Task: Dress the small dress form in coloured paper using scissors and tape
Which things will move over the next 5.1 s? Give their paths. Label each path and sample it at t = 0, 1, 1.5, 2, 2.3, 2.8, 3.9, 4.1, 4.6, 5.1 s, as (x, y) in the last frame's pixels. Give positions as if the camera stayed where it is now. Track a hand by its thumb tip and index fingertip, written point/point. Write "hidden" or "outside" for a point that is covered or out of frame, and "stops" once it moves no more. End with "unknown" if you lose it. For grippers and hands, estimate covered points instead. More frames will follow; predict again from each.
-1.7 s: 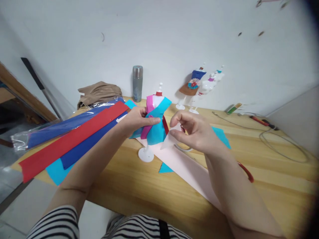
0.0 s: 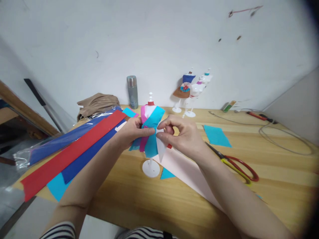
small dress form with teal, magenta and red paper: (151, 129) (149, 127) (150, 128) (151, 129) (150, 129) (151, 130) (149, 131) (148, 131) (150, 136) (146, 125)
small pale pink paper triangle: (161, 144) (159, 141) (159, 141) (161, 142) (160, 143) (159, 146) (155, 151) (160, 152) (179, 142) (164, 127)
left hand: (160, 131)/(158, 127) (157, 126)/(154, 125) (158, 127)/(156, 125) (159, 135)/(155, 128) (159, 135)/(154, 128) (159, 135)/(156, 129) (159, 138)/(153, 134) (156, 133)/(156, 131) (154, 137)/(157, 135) (152, 123)/(152, 124)
right hand: (157, 132)/(159, 132) (158, 129)/(153, 128) (159, 128)/(156, 130) (157, 129)/(161, 121) (157, 129)/(160, 128) (157, 128)/(163, 131) (161, 135)/(155, 145) (161, 138)/(158, 147) (170, 140)/(171, 137) (162, 130)/(167, 126)

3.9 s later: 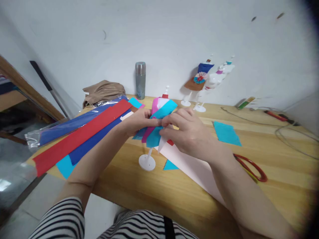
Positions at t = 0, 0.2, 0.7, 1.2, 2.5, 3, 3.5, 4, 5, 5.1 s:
small dress form with teal, magenta and red paper: (158, 121) (157, 121) (159, 126) (155, 114) (154, 113) (149, 115) (144, 124) (140, 125) (135, 128) (135, 128)
small pale pink paper triangle: (162, 141) (169, 143) (193, 133) (176, 117) (175, 112) (183, 109) (176, 115) (175, 117) (147, 152) (146, 152)
left hand: (169, 129)/(161, 124) (166, 123)/(164, 122) (164, 127)/(166, 126) (163, 112)/(161, 114) (166, 114)/(156, 115) (158, 117)/(151, 115) (153, 126)/(147, 120) (146, 130)/(142, 123) (139, 139)/(137, 128) (138, 140)/(137, 128)
right hand: (170, 126)/(163, 136) (171, 128)/(167, 138) (185, 131)/(183, 128) (174, 121)/(180, 116) (183, 116)/(183, 122) (187, 109)/(192, 112) (183, 115)/(186, 118) (183, 117)/(185, 119) (154, 146)/(154, 155) (153, 146)/(153, 155)

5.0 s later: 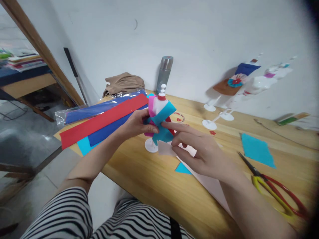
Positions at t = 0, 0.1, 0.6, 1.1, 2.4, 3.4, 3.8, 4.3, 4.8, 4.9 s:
small dress form with teal, magenta and red paper: (158, 121) (158, 122) (158, 120) (162, 117) stops
small pale pink paper triangle: (167, 148) (166, 148) (164, 147) (172, 144) (202, 156) (195, 154) (195, 158) (194, 149) (188, 153) (191, 150)
left hand: (162, 134)/(158, 122) (160, 134)/(157, 122) (164, 132)/(160, 113) (163, 132)/(159, 112) (186, 155)/(217, 151) (199, 148)/(199, 162) (200, 149)/(192, 162) (195, 151)/(193, 159) (193, 148)/(187, 152) (192, 148)/(187, 152)
right hand: (176, 144)/(175, 153) (175, 144)/(174, 152) (174, 144)/(172, 153) (177, 140)/(182, 148) (199, 153)/(195, 147) (204, 152)/(203, 154) (208, 163)/(206, 166) (202, 151)/(213, 158) (198, 161)/(199, 169) (199, 157)/(202, 167)

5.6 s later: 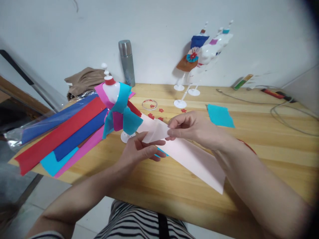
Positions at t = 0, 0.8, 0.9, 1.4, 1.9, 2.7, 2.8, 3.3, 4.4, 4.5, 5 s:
small pale pink paper triangle: (157, 132) (163, 137) (164, 137) (163, 139) (161, 135) (162, 135) (162, 135) (161, 137) (161, 143) (162, 143) (160, 140)
left hand: (161, 144)/(160, 138) (162, 141)/(160, 138) (162, 142)/(160, 137) (163, 147)/(155, 126) (164, 147)/(155, 145) (160, 140)/(154, 143) (159, 140)/(152, 142) (160, 142)/(154, 147) (165, 143)/(160, 152) (165, 143)/(161, 152) (161, 140)/(158, 146)
right hand: (164, 135)/(169, 136) (168, 150)/(155, 132) (172, 150)/(157, 126) (171, 141)/(174, 142) (165, 138)/(172, 139) (172, 145)/(176, 144) (172, 145)/(175, 145) (166, 145)/(175, 144) (164, 146)/(171, 143) (162, 143)/(159, 133) (159, 150)/(170, 146)

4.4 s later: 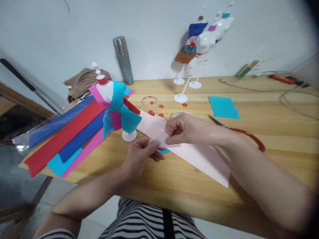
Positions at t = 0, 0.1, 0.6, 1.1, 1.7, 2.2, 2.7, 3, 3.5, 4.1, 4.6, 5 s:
small pale pink paper triangle: (161, 139) (162, 140) (160, 137) (162, 136) (164, 143) (162, 146) (165, 147) (167, 140) (166, 136) stops
scissors with red and yellow handles: (231, 130) (231, 130) (231, 130) (231, 130) (230, 131) (230, 132) (231, 132) (232, 132) (203, 144) (199, 147) stops
left hand: (164, 140)/(161, 149) (165, 140)/(162, 149) (161, 137)/(158, 143) (159, 134)/(157, 141) (168, 148)/(164, 152) (168, 149)/(164, 152) (170, 149)/(166, 155) (172, 142)/(168, 145) (168, 137)/(165, 140) (171, 139)/(166, 142) stops
right hand: (165, 142)/(172, 139) (162, 140)/(159, 130) (160, 147)/(171, 143) (171, 146)/(179, 143) (180, 138)/(185, 140) (234, 143)/(233, 138) unknown

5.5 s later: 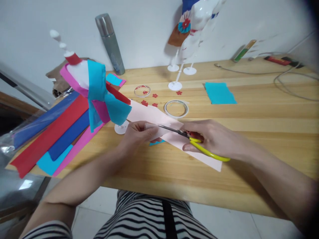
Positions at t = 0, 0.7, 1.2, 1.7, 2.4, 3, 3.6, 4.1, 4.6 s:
small dress form with teal, magenta and red paper: (98, 97) (98, 97) (98, 97) (98, 97) (98, 97) (98, 97) (97, 98) (97, 100) (89, 97)
small pale pink paper triangle: (159, 130) (162, 136) (162, 136) (161, 135) (155, 139) (149, 126) (123, 106) (126, 103) (104, 128)
scissors with red and yellow handles: (189, 136) (185, 140) (184, 140) (190, 132) (210, 121) stops
left hand: (161, 128)/(159, 132) (166, 135)/(165, 136) (164, 133)/(162, 138) (163, 132)/(162, 137) (162, 128)/(162, 132) (146, 121)/(160, 142) (97, 106)/(86, 78) (88, 96)/(87, 79) (117, 134)/(117, 148)
right hand: (178, 146)/(177, 136) (174, 149)/(180, 142) (173, 150)/(183, 144) (179, 140)/(182, 133) (170, 138)/(161, 135) (158, 121)/(158, 125) (120, 99)/(126, 104) (125, 95)/(129, 102) (116, 132)/(118, 146)

